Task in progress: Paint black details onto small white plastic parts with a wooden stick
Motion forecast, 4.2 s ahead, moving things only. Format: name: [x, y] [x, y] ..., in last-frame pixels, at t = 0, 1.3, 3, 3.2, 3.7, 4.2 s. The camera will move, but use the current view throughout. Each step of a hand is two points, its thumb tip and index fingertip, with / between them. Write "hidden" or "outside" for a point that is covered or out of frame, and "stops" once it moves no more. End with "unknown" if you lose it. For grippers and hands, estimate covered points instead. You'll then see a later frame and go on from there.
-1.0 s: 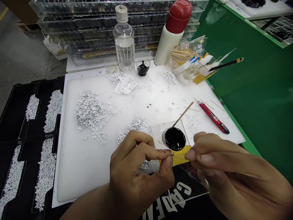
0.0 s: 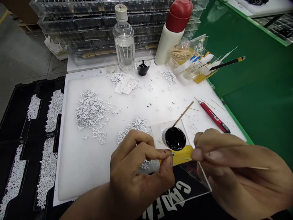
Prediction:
small white plastic part: [173, 154] [172, 154] [128, 165] [144, 163] [166, 154] [167, 153]
thin wooden stick: [220, 162] [212, 164] [195, 142] [199, 138] [261, 146] [225, 169]
left hand: [159, 150]/[165, 158] [159, 149]/[167, 158] [132, 152]/[125, 173] [142, 154]/[143, 166] [154, 152]/[163, 159] [157, 151]/[162, 159]
right hand: [191, 163]/[203, 154] [191, 166]/[196, 158] [184, 135]/[183, 135] [189, 134]/[186, 133] [240, 150]/[247, 137] [192, 164]/[202, 157]

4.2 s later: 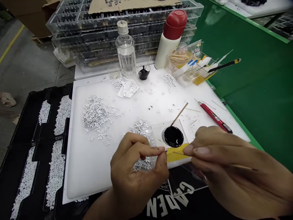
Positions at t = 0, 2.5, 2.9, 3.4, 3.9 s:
small white plastic part: [166, 150] [100, 168] [175, 181] [176, 158] [174, 156]
thin wooden stick: [215, 161] [207, 132] [247, 159] [210, 150] [206, 147]
left hand: [157, 149]/[161, 155] [99, 166]/[101, 174] [160, 175]/[165, 184] [162, 154]/[165, 165] [159, 150]/[164, 163]
right hand: [189, 161]/[193, 150] [207, 130]/[207, 126] unknown

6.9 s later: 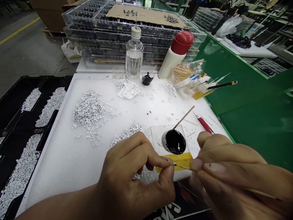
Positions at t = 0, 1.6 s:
right hand: [182, 167]/[210, 174] [184, 167]/[202, 175]

